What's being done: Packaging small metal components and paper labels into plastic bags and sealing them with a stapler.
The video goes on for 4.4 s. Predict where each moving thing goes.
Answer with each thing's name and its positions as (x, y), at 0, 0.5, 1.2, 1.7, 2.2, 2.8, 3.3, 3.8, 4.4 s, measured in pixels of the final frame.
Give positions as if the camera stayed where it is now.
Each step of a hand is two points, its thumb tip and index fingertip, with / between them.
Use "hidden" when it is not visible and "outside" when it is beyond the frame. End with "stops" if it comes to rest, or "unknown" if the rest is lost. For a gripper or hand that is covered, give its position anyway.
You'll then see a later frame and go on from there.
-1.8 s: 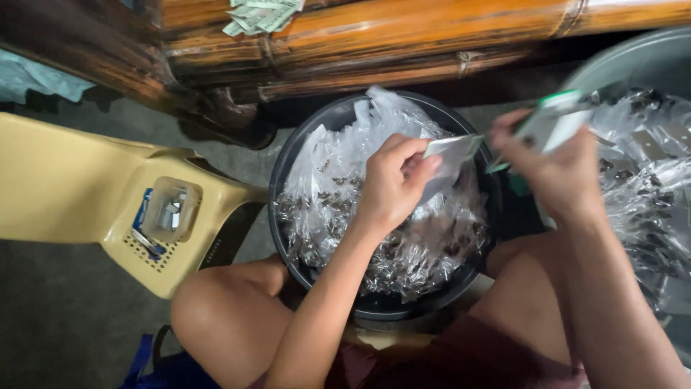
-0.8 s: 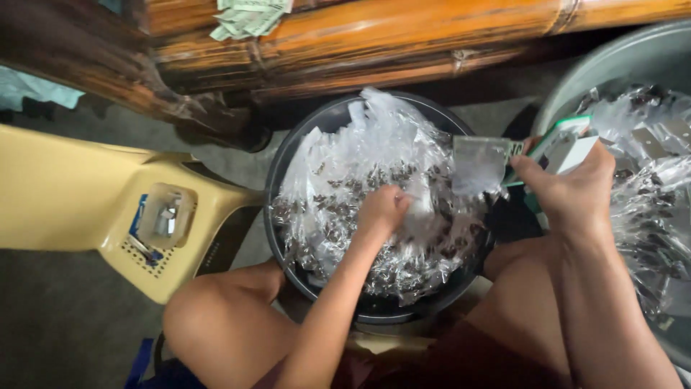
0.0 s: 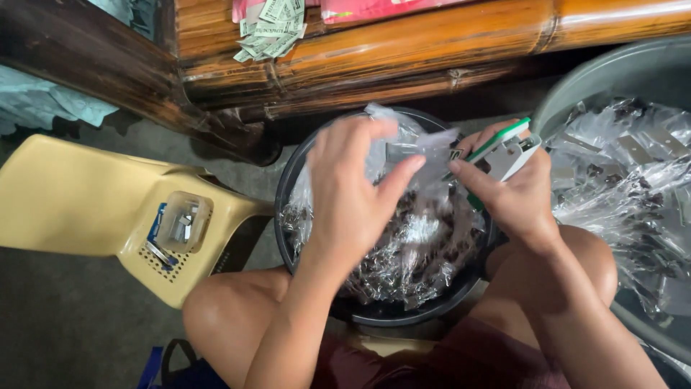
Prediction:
green and white stapler: (502, 153) (504, 161) (516, 138) (489, 146) (514, 149) (458, 189) (477, 180) (471, 196) hidden
bunch of small plastic bags with paper label: (434, 162) (446, 183) (437, 198) (441, 202) (432, 205) (423, 188) (421, 175) (445, 208) hidden
left hand: (432, 164)/(404, 136) (454, 181)/(458, 177) (445, 190)/(438, 184) (443, 197)/(433, 190) (428, 197)/(417, 189) (438, 208)/(398, 156) (415, 173)/(381, 115) (455, 217)/(454, 200) (382, 196)/(386, 179)
right hand: (449, 171)/(477, 155) (455, 179)/(479, 164) (490, 128)/(494, 139) (467, 128)/(475, 157) (518, 123)/(512, 131) (439, 201)/(457, 183) (448, 204)/(462, 185) (464, 216)/(472, 185) unknown

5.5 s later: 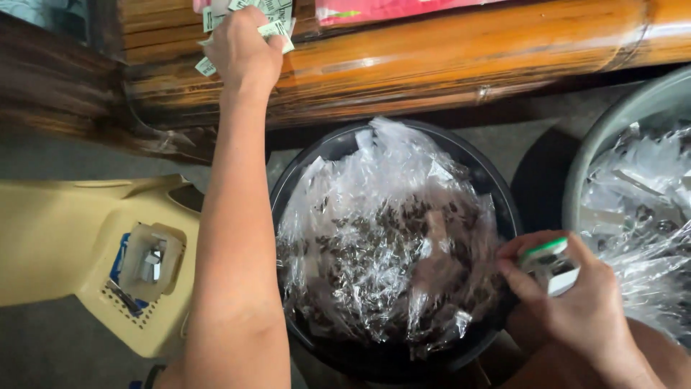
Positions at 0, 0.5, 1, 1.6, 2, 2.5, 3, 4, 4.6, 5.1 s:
green and white stapler: (548, 266) (557, 211) (638, 222) (569, 241) (593, 279) (633, 327) (611, 271) (614, 223) (581, 245) (625, 273)
bunch of small plastic bags with paper label: (272, 30) (484, 214) (548, 206) (496, 243) (478, 280) (523, 355) (490, 334) (509, 230) (497, 260) (504, 298)
left hand: (278, 38)/(266, 21) (502, 227)/(501, 203) (451, 254)/(430, 259) (443, 232)/(427, 238) (494, 365)/(449, 305) outside/(548, 387) (500, 326)/(495, 323) (469, 247)/(456, 230) (419, 238)/(411, 239) outside/(483, 370)
right hand: (509, 272)/(520, 253) (516, 240)/(519, 205) (583, 223)/(604, 207) (524, 252)/(558, 234) (510, 285)/(549, 273) (547, 340)/(573, 316) (585, 259)/(564, 261) (555, 232)/(576, 220) (543, 258)/(562, 240) (552, 272)/(586, 258)

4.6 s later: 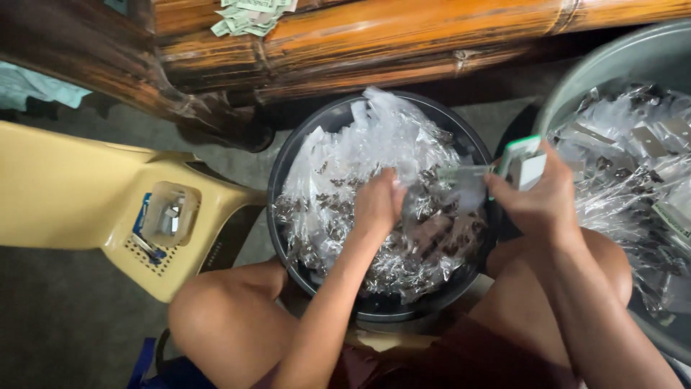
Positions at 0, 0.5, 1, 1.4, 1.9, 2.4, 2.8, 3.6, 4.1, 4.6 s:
green and white stapler: (521, 165) (539, 162) (569, 178) (582, 161) (518, 138) (549, 137) (557, 140) (496, 182) (521, 174) (527, 179)
bunch of small plastic bags with paper label: (459, 187) (449, 180) (468, 194) (440, 202) (437, 191) (471, 150) (484, 141) (437, 175) (429, 193) (441, 211)
left hand: (399, 186)/(393, 188) (462, 233)/(426, 213) (449, 215)/(468, 198) (435, 196)/(424, 183) (430, 184)/(428, 175) (423, 196)/(420, 196) (410, 225)/(406, 232) (429, 172)/(416, 181) (437, 201)/(418, 139) (449, 233)/(456, 195)
right hand: (494, 180)/(508, 164) (491, 172)/(513, 154) (508, 196)/(529, 180) (530, 146)/(531, 136) (503, 116)/(502, 124) (508, 151)/(523, 136) (521, 151)/(536, 134) (460, 193)/(477, 178) (469, 193)/(487, 179) (472, 202)/(494, 176)

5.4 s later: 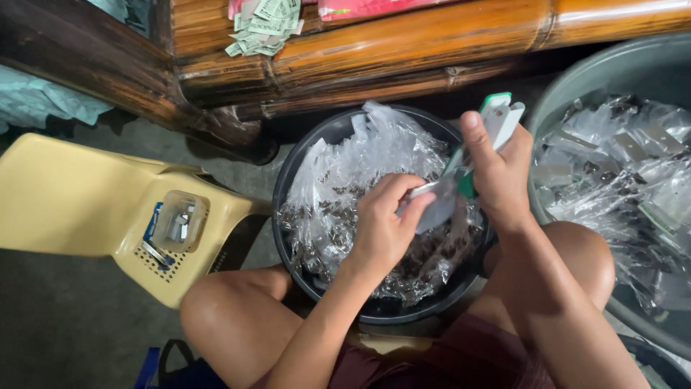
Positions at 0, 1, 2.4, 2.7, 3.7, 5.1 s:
green and white stapler: (488, 132) (495, 182) (487, 183) (458, 200) hidden (539, 124)
bunch of small plastic bags with paper label: (434, 202) (433, 197) (440, 197) (446, 228) hidden hidden
left hand: (435, 191)/(428, 186) (426, 190)/(402, 179) (431, 205)/(427, 153) (447, 223)/(452, 175) (410, 256)/(417, 240) (312, 10)/outside
right hand: (467, 114)/(475, 147) (454, 201)/(467, 188) (456, 199)/(475, 188) (457, 226)/(465, 189) unknown

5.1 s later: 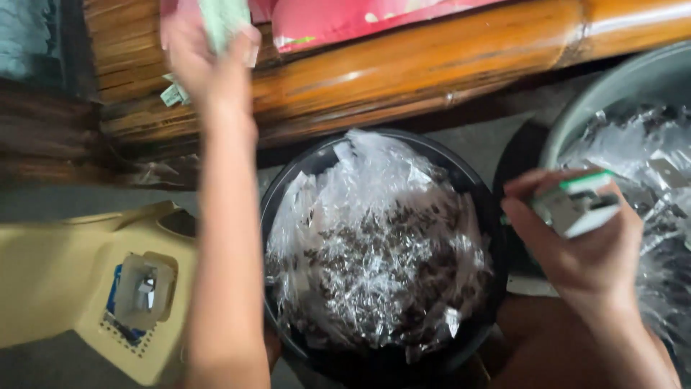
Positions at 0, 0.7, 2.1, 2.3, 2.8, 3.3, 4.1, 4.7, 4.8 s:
green and white stapler: (577, 203) (669, 204) (479, 236) (510, 257) (553, 306) (559, 299) (534, 230) (607, 204) (607, 204)
bunch of small plastic bags with paper label: (223, 22) (554, 182) (421, 274) (415, 299) (424, 313) (438, 331) (440, 288) (503, 206) (504, 205)
left hand: (251, 38)/(224, 22) (465, 216)/(449, 215) (392, 330)/(412, 325) (412, 373)/(399, 314) outside/(408, 304) outside/(467, 359) (450, 281)/(444, 268) (465, 275)/(463, 263) (460, 284)/(459, 260)
right hand: (512, 215)/(525, 194) (605, 206)/(642, 189) (444, 260)/(462, 237) (447, 277)/(466, 261) (486, 319)/(517, 302) (493, 322)/(515, 295) (523, 207)/(508, 222) (548, 208)/(567, 189) (551, 208)/(567, 190)

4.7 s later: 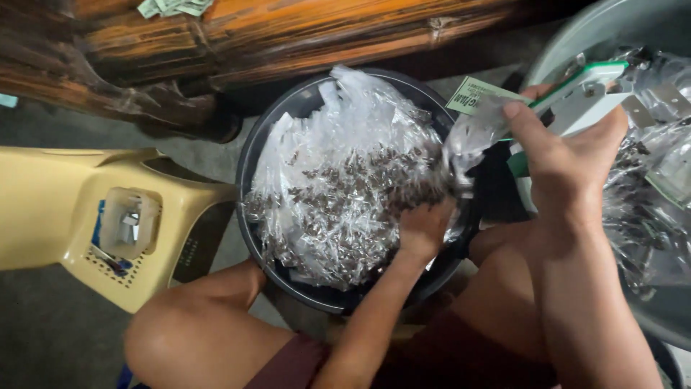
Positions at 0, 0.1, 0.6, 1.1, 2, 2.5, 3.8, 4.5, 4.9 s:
green and white stapler: (572, 106) (573, 106) (586, 131) (575, 158) (556, 146) (569, 150) (537, 119) (588, 103) (586, 137)
bunch of small plastic bags with paper label: (477, 117) (478, 116) (491, 144) (483, 165) (434, 155) (436, 190) (422, 134) (488, 105) (487, 146)
left hand: (445, 219)/(444, 208) (440, 231)/(441, 207) (400, 177)/(394, 173) (376, 134)/(366, 121) (421, 175)/(376, 131) (426, 206)/(432, 177) (406, 140)/(408, 124) (413, 226)/(414, 222) (396, 176)/(384, 188)
right hand: (519, 115)/(537, 95) (522, 115)/(537, 95) (534, 147)/(558, 124) (526, 172)/(544, 154) (478, 153)/(521, 139) (487, 171)/(521, 151) (494, 130)/(510, 106) (534, 112)/(557, 95) (537, 150)/(564, 127)

